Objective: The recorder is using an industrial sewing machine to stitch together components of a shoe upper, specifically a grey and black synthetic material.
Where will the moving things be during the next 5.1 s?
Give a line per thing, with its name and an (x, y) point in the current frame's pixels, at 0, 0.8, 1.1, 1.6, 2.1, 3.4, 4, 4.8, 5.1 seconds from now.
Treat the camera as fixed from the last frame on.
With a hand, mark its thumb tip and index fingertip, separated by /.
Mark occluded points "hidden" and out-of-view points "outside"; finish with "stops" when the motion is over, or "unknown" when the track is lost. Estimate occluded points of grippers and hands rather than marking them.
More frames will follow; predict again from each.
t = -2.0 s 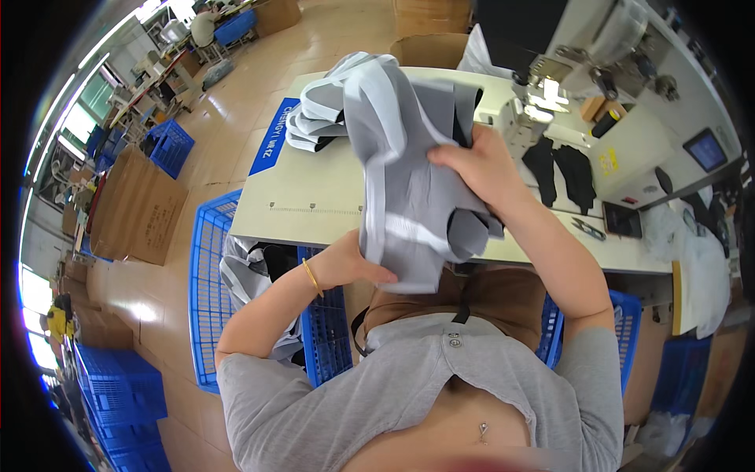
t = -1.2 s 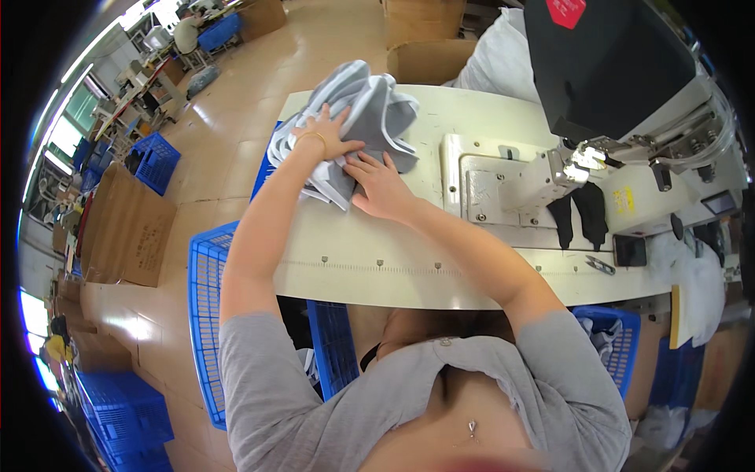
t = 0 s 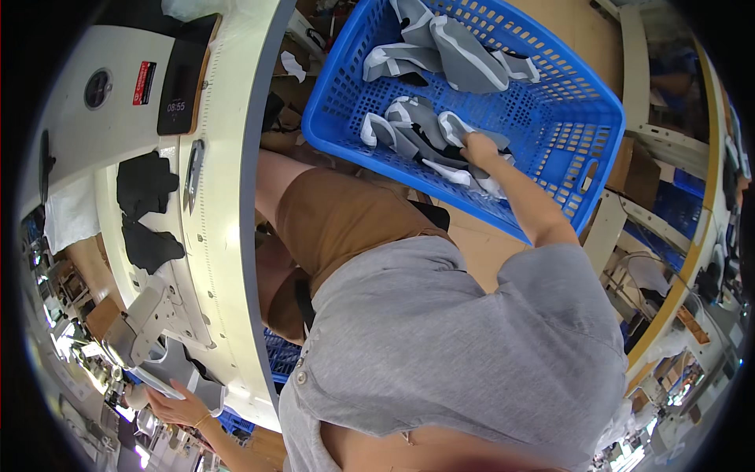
grey shoe upper with white trim and black lining: (470, 139) (377, 123) (218, 358) (180, 391) (181, 328) (176, 376) stops
left hand: (167, 380)/(145, 387) (260, 318)/(216, 289) (260, 361)/(226, 326) (163, 415)/(158, 413) (172, 329)/(157, 331) (161, 367)/(150, 369) (235, 325)/(219, 320) (323, 225)/(323, 214) (315, 226)/(318, 215)
right hand: (459, 154)/(467, 140) (367, 59)/(356, 42) (183, 332)/(172, 313) (171, 369)/(148, 346) (186, 360)/(158, 353) (253, 340)/(234, 342) (501, 177)/(505, 149) (507, 154)/(521, 139) (487, 200)/(472, 177)

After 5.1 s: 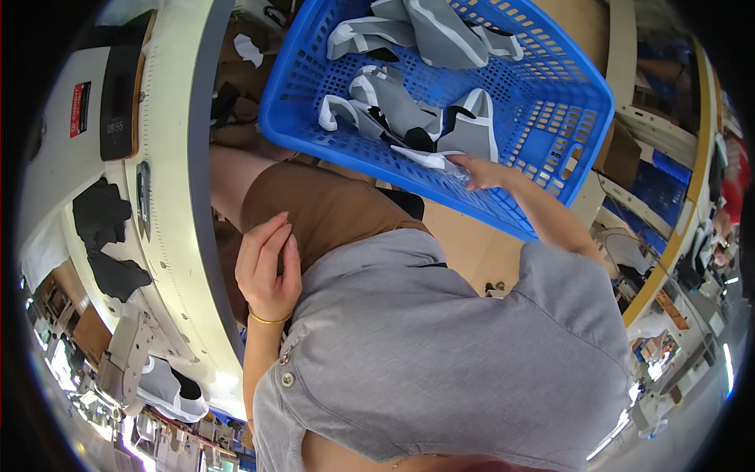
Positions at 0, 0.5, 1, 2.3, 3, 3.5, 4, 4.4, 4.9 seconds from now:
grey shoe upper with white trim and black lining: (470, 127) (490, 135) (466, 133) (236, 213) (264, 143) (291, 52) (303, 71) (278, 96) (352, 147)
grey shoe upper with white trim and black lining: (395, 104) (395, 104) (395, 104) (388, 95) (411, 87) (362, 124) (386, 122) (345, 140) (406, 139)
left hand: (284, 236)/(287, 225) (295, 234)/(296, 226) (303, 231)/(305, 224) (209, 264)/(190, 247) (243, 166)/(243, 141) (313, 97)/(315, 68) (322, 101)/(336, 74) (313, 97)/(318, 79) (289, 89)/(313, 81)
right hand: (464, 184)/(449, 160) (508, 139)/(506, 137) (482, 141)/(485, 136) (389, 110)/(397, 96) (462, 85)/(436, 0) (365, 147)/(368, 104) (396, 43)/(393, 7) (355, 44)/(338, 10) (426, 90)/(395, 55)

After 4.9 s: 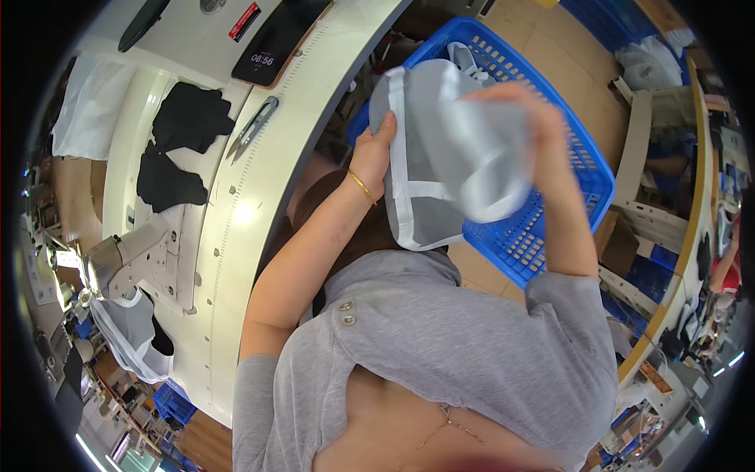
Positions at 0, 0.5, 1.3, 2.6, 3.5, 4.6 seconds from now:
grey shoe upper with white trim and black lining: (415, 171) (397, 106) (388, 105) (355, 72) (359, 92) (408, 133)
grey shoe upper with white trim and black lining: (484, 147) (440, 179) (366, 154) (376, 102) (366, 163) (437, 169)
grey shoe upper with white trim and black lining: hidden hidden (458, 156) (424, 131) (289, 113) (419, 151)
grey shoe upper with white trim and black lining: hidden hidden (430, 186) hidden (437, 163) (565, 86)
left hand: (392, 109)/(401, 114) (408, 135)/(397, 111) (338, 131)/(305, 104) (389, 141)/(360, 104) (304, 133)/(285, 113) (396, 102)/(395, 92)
right hand: (492, 132)/(482, 106) (438, 140)/(433, 131) (452, 153)/(474, 153) (406, 177)/(399, 152) (447, 165)/(451, 165) (629, 104)/(623, 93)

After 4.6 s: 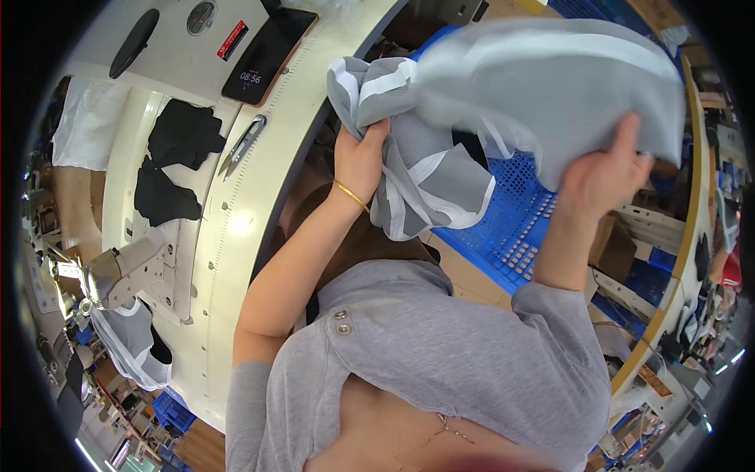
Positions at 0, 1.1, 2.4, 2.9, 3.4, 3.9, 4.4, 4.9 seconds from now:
grey shoe upper with white trim and black lining: (132, 342) (132, 342) (132, 342) (132, 342) (134, 317) (204, 333) (210, 345) (214, 328)
grey shoe upper with white trim and black lining: (395, 147) (494, 210) hidden hidden hidden hidden hidden hidden
grey shoe upper with white trim and black lining: (425, 183) (497, 209) hidden hidden hidden hidden hidden hidden
grey shoe upper with white trim and black lining: (407, 165) (497, 201) hidden hidden hidden hidden hidden hidden
grey shoe upper with white trim and black lining: (554, 94) (502, 188) hidden hidden hidden hidden hidden hidden
metal thread snips: (243, 145) (243, 145) (243, 145) (242, 148) (241, 151) (184, 284) (178, 304) (213, 277)
left hand: (383, 117)/(383, 107) (466, 188)/(460, 156) (373, 236)/(375, 222) (154, 347)/(133, 348) (157, 305)/(150, 296) (157, 310)/(160, 312) (166, 338)/(165, 334) (171, 315)/(174, 321)
right hand: (617, 112)/(612, 100) (503, 171)/(498, 152) (423, 143)/(421, 121) (193, 160)/(186, 156) (249, 145)/(236, 143) (195, 305)/(178, 285) (189, 319)/(167, 304) (221, 295)/(214, 290)

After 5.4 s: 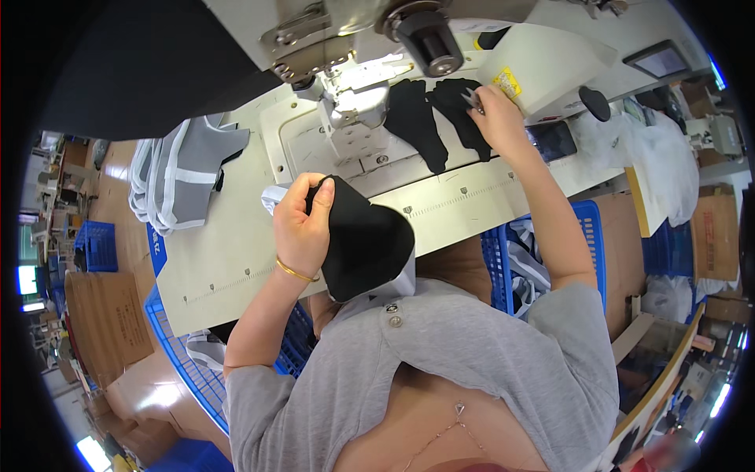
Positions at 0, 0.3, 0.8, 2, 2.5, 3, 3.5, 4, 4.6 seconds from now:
grey shoe upper with white trim and black lining: (360, 242) (365, 245) (375, 257) (377, 258) (366, 250) (364, 244) (352, 210) (349, 195) (348, 196)
metal thread snips: (474, 101) (480, 138) (397, 191) (394, 193) (405, 207) (408, 199) (402, 159) (398, 136) (396, 140)
small black fabric piece: (462, 109) (429, 150) (364, 226) (362, 230) (338, 218) (341, 209) (329, 160) (325, 144) (325, 141)
left hand: (331, 183)/(331, 188) (333, 186)/(337, 190) (336, 195)/(350, 197) (346, 203)/(347, 196) (325, 189)/(326, 180) (330, 180)/(327, 173) (322, 124)/(320, 119) (318, 102)/(318, 97) (316, 107)/(316, 95)
right hand: (475, 110)/(477, 97) (445, 152)/(454, 140) (362, 210)/(370, 210) (362, 206)/(372, 212) (371, 221)/(377, 216) (370, 210)/(374, 209) (363, 162)/(360, 165) (361, 138)/(357, 143) (359, 139)/(356, 145)

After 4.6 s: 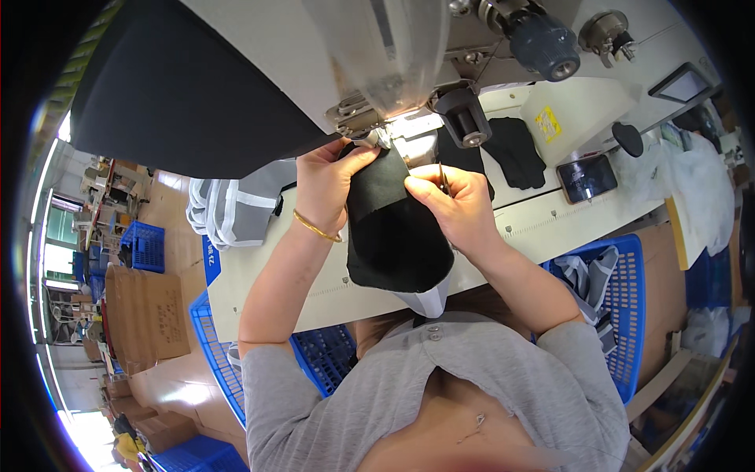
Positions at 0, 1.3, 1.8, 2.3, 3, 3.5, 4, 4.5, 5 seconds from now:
grey shoe upper with white trim and black lining: (399, 234) (419, 270) (420, 270) (417, 273) (416, 268) (402, 265) (391, 247) (394, 236) (392, 238)
metal thread snips: (445, 182) (435, 216) (440, 208) (439, 197) (441, 212) (444, 222) (442, 202) (441, 186) (438, 190)
small black fabric piece: (380, 182) (395, 237) (397, 237) (398, 238) (397, 238) (381, 225) (378, 190) (378, 183) (379, 172)
left hand: (372, 149)/(372, 138) (384, 210)/(376, 200) (379, 207)/(380, 202) (383, 207)/(382, 203) (378, 207)/(375, 201) (373, 196)/(372, 186) (373, 155)/(370, 146) (370, 148)/(371, 135) (367, 157)/(346, 144)
right hand: (411, 182)/(408, 186) (401, 214)/(415, 204) (404, 206)/(415, 204) (403, 198)/(407, 199) (408, 213)/(410, 216) (411, 223)/(411, 223) (411, 198)/(412, 203) (412, 183)/(413, 193) (408, 184)/(409, 193)

